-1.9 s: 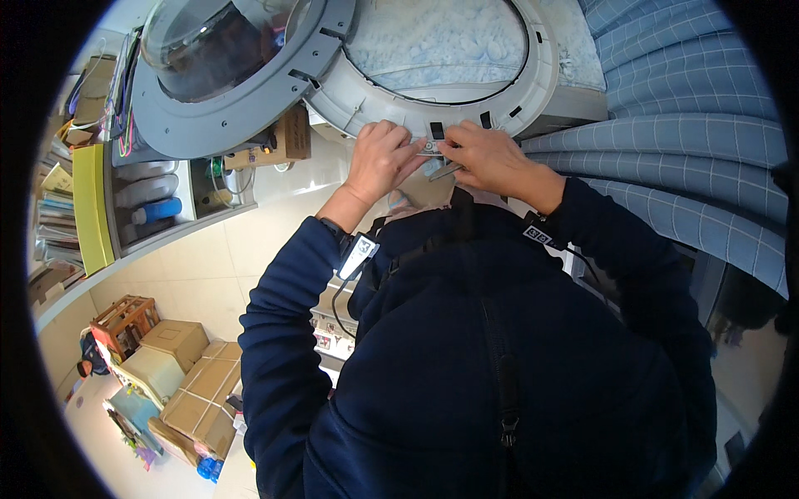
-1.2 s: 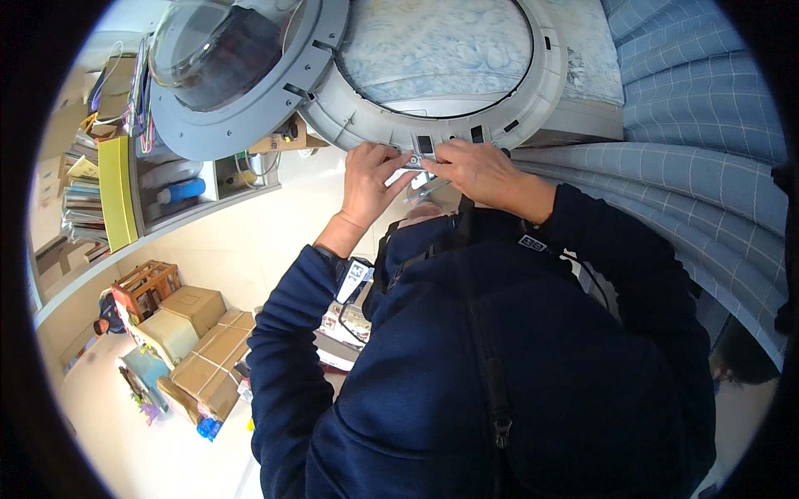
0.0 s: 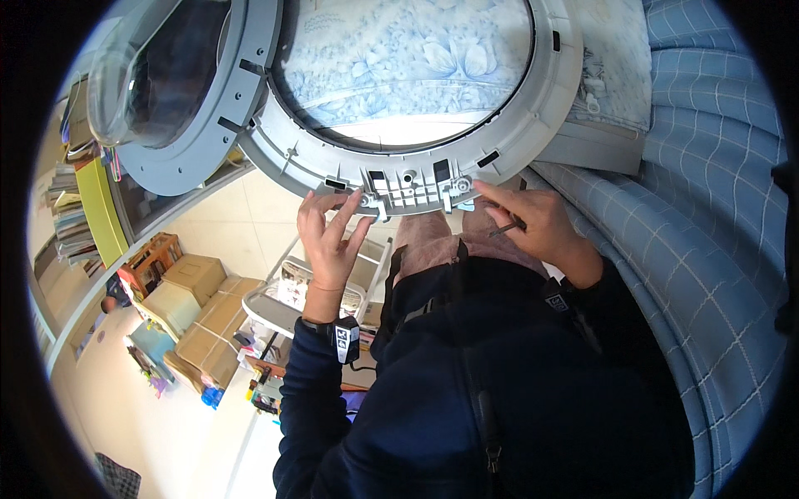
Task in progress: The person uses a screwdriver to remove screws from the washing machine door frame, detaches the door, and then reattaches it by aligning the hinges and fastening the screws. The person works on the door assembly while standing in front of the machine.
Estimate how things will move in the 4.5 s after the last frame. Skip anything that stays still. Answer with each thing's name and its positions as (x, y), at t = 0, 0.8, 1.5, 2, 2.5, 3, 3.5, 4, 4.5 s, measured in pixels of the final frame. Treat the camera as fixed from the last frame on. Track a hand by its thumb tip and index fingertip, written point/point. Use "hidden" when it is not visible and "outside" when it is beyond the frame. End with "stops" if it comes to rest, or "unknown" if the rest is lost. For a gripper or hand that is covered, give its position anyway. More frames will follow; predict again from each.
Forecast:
black-handled screwdriver: (509, 226) (491, 246) (493, 246) (498, 232) (493, 214) (435, 248) (474, 200) (466, 191) (622, 104)
metal door hinge: (416, 212) (423, 225) (427, 226) (421, 221) (424, 213) (402, 213) (402, 208) (415, 214) (415, 214)
left hand: (364, 217)/(358, 191) (463, 223)/(463, 210) (462, 223)/(462, 208) (456, 217)/(459, 205) (452, 213)/(452, 204) (351, 209)/(363, 201) (357, 205)/(364, 199) (335, 195)/(349, 192) (251, 185)/(259, 174)
right hand: (492, 211)/(479, 182) (500, 227)/(475, 204) (493, 218)/(471, 197) (492, 211)/(471, 182) (482, 209)/(468, 179) (441, 234)/(415, 208) (409, 232)/(384, 209) (471, 181)/(434, 151) (606, 103)/(604, 84)

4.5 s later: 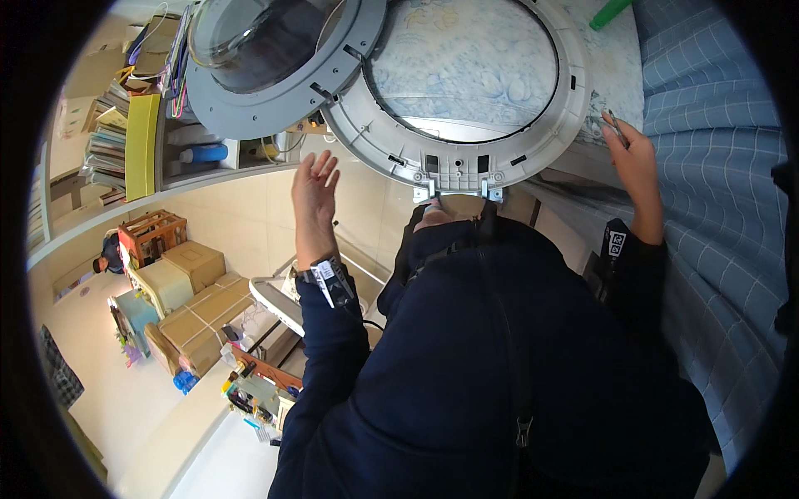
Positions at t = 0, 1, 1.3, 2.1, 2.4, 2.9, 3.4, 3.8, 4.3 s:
black-handled screwdriver: (618, 132) (592, 143) (583, 140) (566, 147) (521, 162) (481, 170) (475, 160) (471, 168) (550, 139)
metal door hinge: (458, 193) (457, 196) (457, 196) (462, 199) (465, 195) (468, 195) (468, 195) (482, 196) (491, 197)
left hand: (308, 157)/(314, 153) (439, 193)/(428, 193) (437, 192)/(430, 188) (418, 181)/(418, 181) (414, 178)/(412, 171) (418, 174)/(414, 163) (418, 173)/(412, 163) (414, 174)/(400, 161) (380, 170)/(381, 174)
right hand: (606, 130)/(606, 118) (581, 145)/(583, 129) (576, 144)/(576, 128) (560, 152)/(558, 137) (518, 172)/(520, 166) (498, 176)/(492, 168) (490, 175)/(491, 169) (482, 178)/(483, 170) (534, 142)/(545, 136)

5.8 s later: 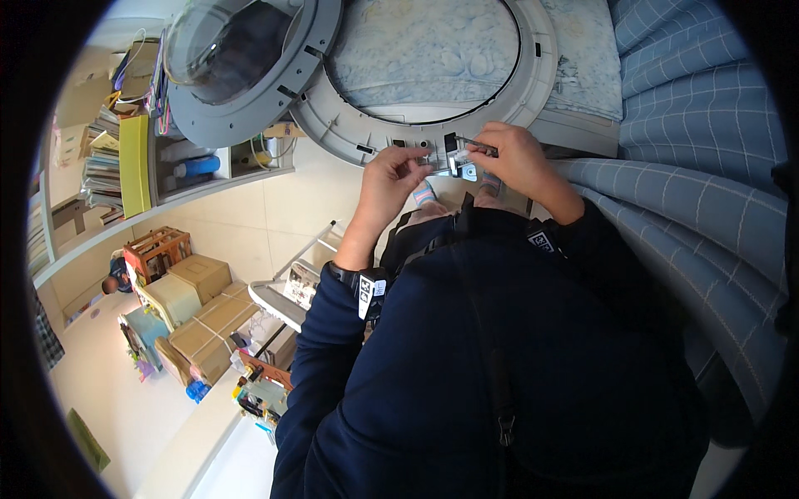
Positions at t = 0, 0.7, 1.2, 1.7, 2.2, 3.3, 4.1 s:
black-handled screwdriver: (478, 145) (481, 147) (485, 136) (481, 143) (486, 123) (481, 131) (605, 97)
left hand: (427, 169)/(427, 152) (453, 173)/(452, 157) (451, 169)/(452, 156) (449, 167)/(450, 157) (437, 147)/(438, 140) (448, 160)/(450, 149) (334, 154)/(334, 140)
right hand: (471, 156)/(476, 149) (474, 156)/(477, 149) (481, 145)/(476, 136) (477, 154)/(475, 144) (475, 131)/(476, 123) (471, 138)/(481, 146) (589, 96)/(588, 97)

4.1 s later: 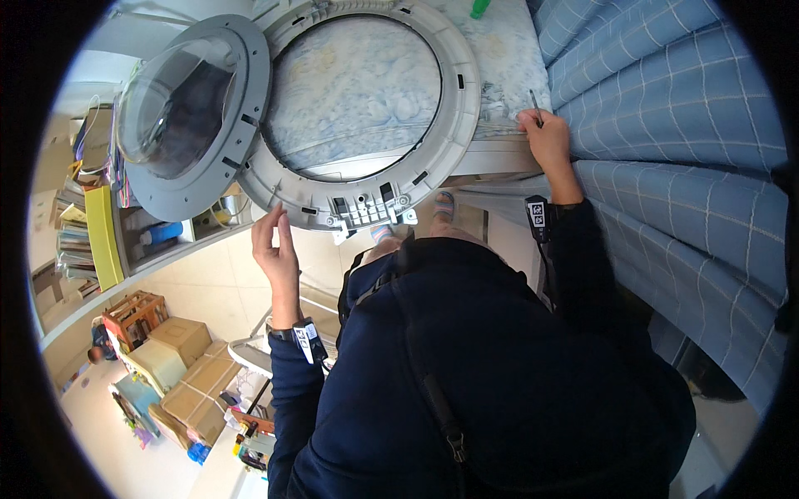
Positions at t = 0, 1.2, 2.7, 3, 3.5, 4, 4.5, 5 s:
black-handled screwdriver: (537, 111) (396, 184) (395, 179) (394, 179) (404, 173) (513, 130) (428, 94) (295, 32)
left hand: (283, 217)/(281, 204) (330, 212)/(342, 213) (350, 217)/(353, 217) (348, 215)/(353, 215) (328, 208)/(344, 209) (218, 235)/(240, 226) (156, 222)/(175, 213) (146, 193)/(160, 187)
right hand: (520, 114)/(520, 115) (405, 203)/(408, 188) (397, 207)/(409, 188) (397, 206)/(408, 188) (400, 196)/(412, 183) (474, 107)/(478, 110) (380, 63)/(376, 50) (267, 39)/(278, 41)

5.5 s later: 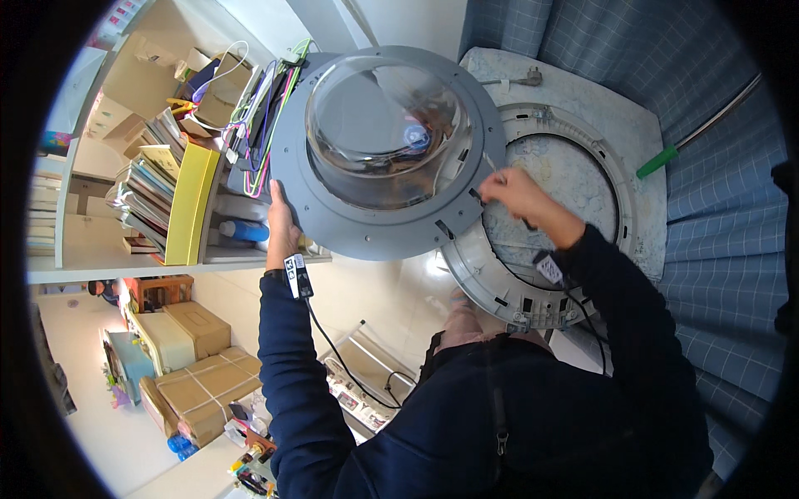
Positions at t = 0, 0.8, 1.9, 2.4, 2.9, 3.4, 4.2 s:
black-handled screwdriver: (509, 193) (486, 231) (562, 293) (568, 345) (553, 351) stops
gray door panel with glass bowl: (388, 150) (388, 147) (483, 162) (549, 197) (550, 204) (544, 208) (543, 215)
left hand: (271, 178)/(292, 184) (278, 173)/(294, 175) (339, 175)/(352, 171) (430, 167)/(434, 168) (460, 157)/(460, 162) (458, 157)/(455, 164) (436, 138)/(440, 152)
right hand: (484, 182)/(486, 185) (465, 224)/(477, 204) (546, 287)/(557, 272) (559, 334)/(574, 321) (548, 340)/(564, 330) (545, 340)/(562, 331) (546, 331)/(560, 322)

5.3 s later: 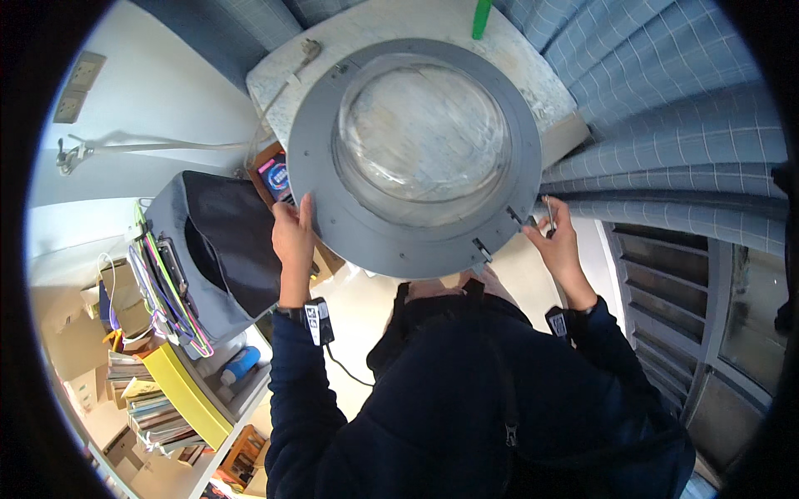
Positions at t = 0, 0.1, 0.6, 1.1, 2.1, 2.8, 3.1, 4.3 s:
black-handled screwdriver: (551, 222) (548, 222) (535, 216) (546, 220) (589, 157) (538, 90) (524, 85) (512, 191)
left hand: (311, 199)/(295, 211) (324, 218)/(304, 225) (408, 267)/(416, 274) (429, 253)/(430, 245) (385, 249)/(394, 246) (378, 268)/(378, 268) (394, 290)/(379, 298) (487, 234)/(484, 227)
right hand: (524, 231)/(543, 202) (520, 235)/(543, 197) (508, 227)/(509, 207) (518, 193)/(519, 203) (574, 131)/(566, 120) (534, 105)/(535, 100) (521, 97)/(523, 94) (513, 207)/(510, 203)

